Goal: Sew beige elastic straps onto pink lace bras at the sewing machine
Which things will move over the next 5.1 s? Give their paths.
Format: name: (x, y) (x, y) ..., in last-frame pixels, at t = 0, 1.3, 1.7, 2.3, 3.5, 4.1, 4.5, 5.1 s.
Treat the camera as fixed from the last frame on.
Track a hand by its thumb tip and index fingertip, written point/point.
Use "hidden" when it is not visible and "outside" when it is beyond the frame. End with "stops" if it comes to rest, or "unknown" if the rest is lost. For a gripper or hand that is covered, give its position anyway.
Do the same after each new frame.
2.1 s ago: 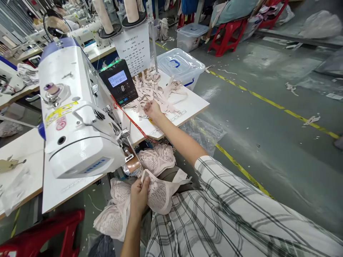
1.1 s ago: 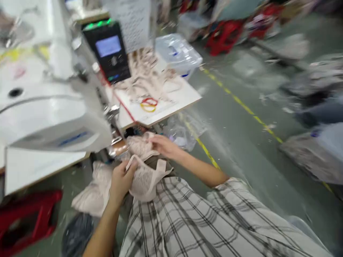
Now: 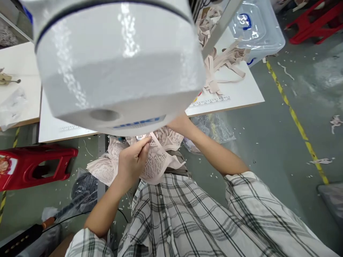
pink lace bra: (155, 161) (158, 158) (157, 154) (158, 148) (159, 145) (164, 144) (157, 147) (156, 144)
beige elastic strap: (154, 136) hidden hidden hidden hidden hidden (160, 124) hidden
left hand: (147, 145)/(150, 137) (149, 139)/(153, 135) (144, 143)/(148, 138) (143, 144)/(147, 140) (159, 149)/(155, 134) (157, 148)/(156, 133) (146, 142)/(139, 133) (155, 143)/(136, 132)

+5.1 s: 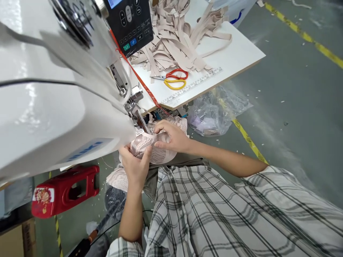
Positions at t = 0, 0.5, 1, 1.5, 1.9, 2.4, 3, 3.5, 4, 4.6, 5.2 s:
pink lace bra: (151, 148) (155, 147) (168, 169) (159, 166) (155, 164) (155, 162) (148, 162) (148, 168) (141, 166) (142, 162) (146, 164)
beige elastic strap: hidden hidden (124, 161) (97, 176) (118, 168) (154, 163) (152, 156) (155, 166) (150, 162) (150, 157) (156, 161)
left hand: (150, 147)/(130, 141) (149, 146)/(127, 139) (100, 160)/(106, 166) (59, 178)/(67, 179) (117, 167)/(121, 170) (154, 166)/(151, 172) (147, 157)/(150, 152) (156, 171)/(157, 180) (147, 163)/(149, 164) (150, 161)/(151, 158) (154, 167)/(155, 164)
right hand: (154, 145)/(156, 134) (164, 142)/(161, 136) (176, 165)/(176, 167) (189, 145)/(189, 140) (171, 152)/(168, 153) (156, 162)/(157, 162) (152, 157)/(153, 156) (160, 172)/(162, 169) (156, 163)/(152, 164) (154, 160)/(152, 160) (157, 163)/(158, 165)

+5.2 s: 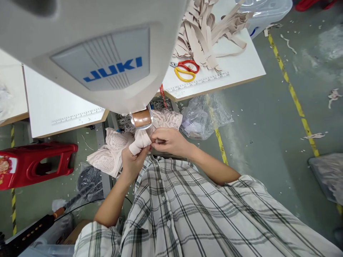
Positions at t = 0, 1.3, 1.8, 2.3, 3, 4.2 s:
pink lace bra: (140, 142) (145, 139) (145, 137) (143, 138) (122, 128) (126, 126)
beige elastic strap: (152, 141) (157, 136) (164, 135) (163, 132) (145, 116) (146, 115)
left hand: (149, 146)/(150, 144) (154, 142)/(157, 140) (155, 139)/(154, 142) (152, 136)/(152, 138) (142, 144)/(140, 126) (142, 137)/(142, 121)
right hand: (153, 143)/(153, 146) (160, 140)/(160, 139) (158, 140)/(158, 140) (157, 137)/(157, 139) (148, 118)/(155, 120) (154, 118)/(145, 121)

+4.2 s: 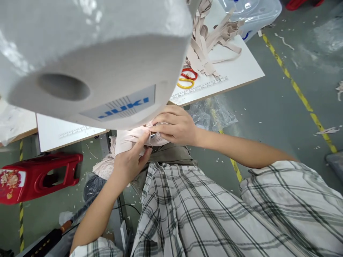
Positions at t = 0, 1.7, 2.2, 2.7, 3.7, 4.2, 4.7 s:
pink lace bra: (131, 139) (134, 142) (132, 143) (139, 141) (148, 149) (153, 144) (150, 149)
beige elastic strap: (150, 127) hidden hidden (156, 130) (150, 146) hidden hidden
red and yellow scissors: (186, 79) (186, 79) (186, 79) (186, 79) (186, 79) (186, 79) (190, 92)
left hand: (147, 149)/(146, 133) (155, 143)/(144, 125) (153, 145)/(143, 127) (165, 153)/(146, 134) (149, 147)/(153, 155) (149, 142)/(148, 152) (145, 145)/(147, 152)

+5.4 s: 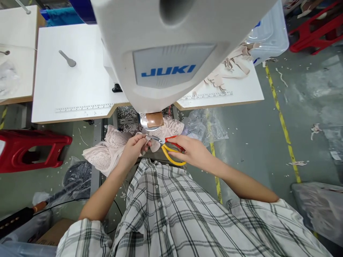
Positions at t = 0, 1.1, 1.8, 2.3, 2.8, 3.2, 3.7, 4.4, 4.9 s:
pink lace bra: (151, 143) (145, 140) (161, 134) (150, 141) (138, 129) (137, 129) (136, 128) (136, 129) (133, 127)
beige elastic strap: hidden hidden (173, 123) (173, 113) (161, 119) hidden hidden hidden hidden
red and yellow scissors: (170, 148) (182, 144) (192, 101) (199, 69) stops
left hand: (148, 139)/(150, 143) (141, 133)/(141, 142) (150, 143)/(149, 139) (170, 173)/(154, 135) (156, 140)/(152, 120) (155, 138)/(151, 117) (155, 138)/(152, 118) (154, 137)/(152, 118) (152, 138)/(149, 118)
right hand: (170, 151)/(167, 142) (180, 145)/(176, 138) (173, 124)/(173, 126) (165, 124)/(164, 127) (158, 98)/(155, 98) (155, 96)/(153, 97) (156, 98)/(152, 97) (156, 97)/(153, 96) (166, 95)/(162, 96)

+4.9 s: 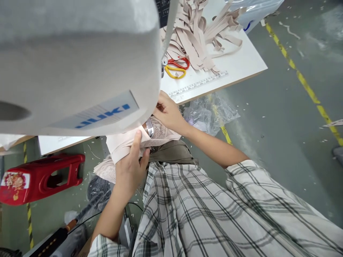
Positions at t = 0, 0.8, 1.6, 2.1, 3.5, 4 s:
pink lace bra: (128, 142) (132, 140) (186, 183) hidden (175, 121) (175, 121)
pink lace bra: (106, 169) (106, 169) (106, 169) (106, 169) (186, 154) (185, 156)
beige elastic strap: hidden hidden hidden hidden (203, 19) (191, 138)
left hand: (147, 150)/(139, 131) (152, 149)/(142, 128) (163, 156)/(152, 146) (142, 151)/(140, 143) (169, 145)/(165, 155) (175, 152)/(172, 142)
right hand: (147, 106)/(146, 106) (154, 116)/(154, 119) (198, 174)/(194, 170) unknown

